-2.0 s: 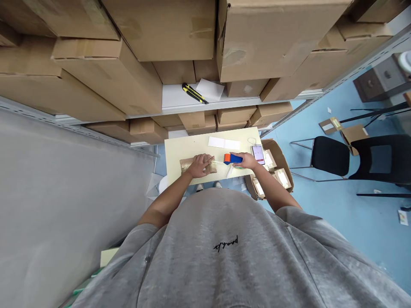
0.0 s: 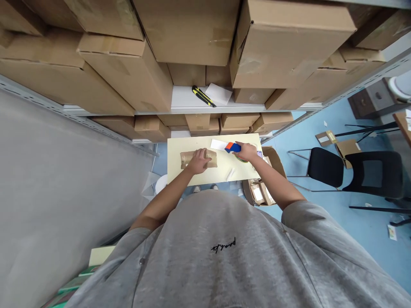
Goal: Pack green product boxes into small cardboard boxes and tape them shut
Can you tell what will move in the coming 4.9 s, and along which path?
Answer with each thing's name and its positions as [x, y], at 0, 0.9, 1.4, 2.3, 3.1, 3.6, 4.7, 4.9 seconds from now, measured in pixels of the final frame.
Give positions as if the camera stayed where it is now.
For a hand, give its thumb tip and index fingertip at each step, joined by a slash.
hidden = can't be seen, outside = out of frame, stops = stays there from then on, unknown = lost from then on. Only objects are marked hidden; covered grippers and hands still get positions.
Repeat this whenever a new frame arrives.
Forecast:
small brown cardboard box: [198, 159] [197, 162] [197, 162] hidden [199, 161] [209, 158] [206, 161] [203, 162]
blue and orange tape dispenser: [233, 148] [219, 154] [216, 158] [219, 156] [230, 158] [230, 152] [223, 155] [220, 158]
left hand: [206, 167]/[211, 160] [206, 154]/[203, 158] [180, 157]/[176, 162] unknown
right hand: [233, 153]/[236, 143] [219, 163]/[220, 151] [217, 165]/[219, 158] [218, 163]/[220, 156] [228, 164]/[229, 155] [229, 160]/[229, 148] [222, 162]/[221, 150] [222, 164]/[220, 152]

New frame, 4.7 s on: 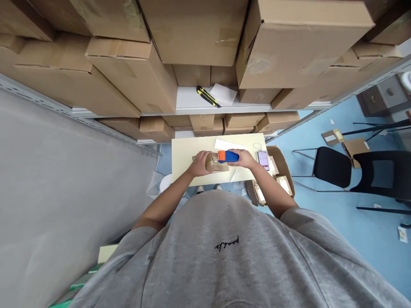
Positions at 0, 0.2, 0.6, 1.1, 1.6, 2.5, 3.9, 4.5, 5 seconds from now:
small brown cardboard box: [211, 163] [208, 164] [199, 165] [202, 164] [200, 163] [193, 165] [198, 167] stops
blue and orange tape dispenser: [228, 157] [225, 159] [216, 159] [226, 157] [233, 155] [218, 159] [227, 158] [224, 154] [224, 150]
left hand: [214, 172]/[212, 153] [208, 172]/[206, 155] [192, 176]/[188, 159] [203, 173]/[202, 155] [215, 169]/[217, 151] [191, 175]/[187, 158] [188, 178]/[188, 168] [211, 172]/[210, 155] [210, 171]/[210, 156]
right hand: [227, 164]/[226, 152] [227, 166]/[225, 154] [219, 165]/[216, 154] [228, 163]/[225, 153] [234, 161]/[233, 151] [221, 164]/[218, 153] [228, 164]/[226, 154] [229, 160]/[222, 150] [228, 155]/[222, 145]

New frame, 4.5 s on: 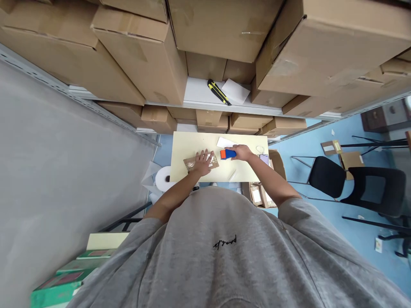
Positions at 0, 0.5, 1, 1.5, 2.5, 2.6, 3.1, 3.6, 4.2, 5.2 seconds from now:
small brown cardboard box: [201, 163] [202, 162] [202, 163] [203, 164] [201, 163] [202, 164] [201, 164] [193, 161] [256, 178] [309, 206]
blue and orange tape dispenser: [228, 154] [229, 151] [225, 155] [235, 161] stops
left hand: [212, 171]/[213, 153] [212, 169]/[214, 154] [212, 170]/[217, 158] [211, 169]/[216, 158] [197, 168]/[184, 159] [197, 167]/[187, 159] [192, 165]/[189, 162] [183, 161]/[181, 162] [248, 172]/[244, 163] [314, 200]/[311, 191]
right hand: [232, 161]/[226, 149] [232, 156]/[227, 145] [231, 158]/[224, 150] [236, 161]/[231, 158] [235, 168]/[233, 157] [234, 168]/[233, 157] [211, 160]/[212, 155] [207, 160]/[211, 154] [270, 194]/[279, 189] [316, 220]/[316, 219]

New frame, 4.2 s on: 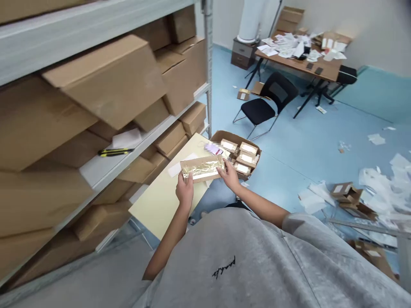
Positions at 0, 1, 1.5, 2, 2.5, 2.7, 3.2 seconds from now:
small brown cardboard box: [203, 169] [260, 140] [252, 143] stops
left hand: [190, 174]/[185, 170] [256, 134]/[250, 132] [250, 140]/[246, 138] [248, 142]/[243, 141] [250, 143]/[249, 142] [232, 148]/[232, 148] [220, 210]/[218, 207]
right hand: [218, 167]/[221, 157] [270, 142]/[271, 141] [259, 146]/[260, 145] [261, 147]/[263, 147] [260, 149]/[257, 150] [257, 148]/[254, 148] [237, 169]/[235, 171]

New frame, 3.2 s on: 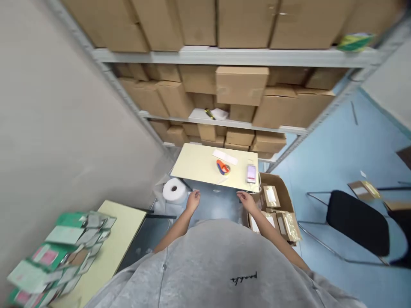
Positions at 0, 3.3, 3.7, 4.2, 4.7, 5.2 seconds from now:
green product box: [28, 277] outside [38, 212] [132, 163] [160, 151] [158, 147]
left hand: [200, 194]/[201, 192] outside [37, 218]/[53, 211] [125, 165]/[128, 162] [151, 151]/[156, 145] [149, 142]/[154, 137]
right hand: [239, 195]/[236, 195] outside [84, 188]/[96, 184] [155, 157]/[160, 158] [180, 151]/[182, 153] [180, 149]/[182, 150]

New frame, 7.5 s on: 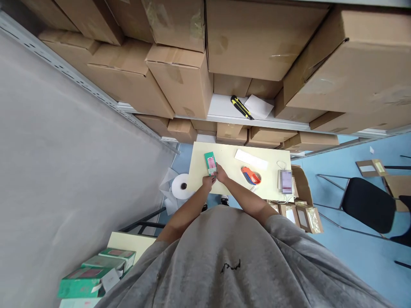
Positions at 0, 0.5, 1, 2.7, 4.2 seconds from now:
right hand: [213, 173]/[213, 164] [211, 177]/[211, 170] [198, 184]/[194, 180] outside outside

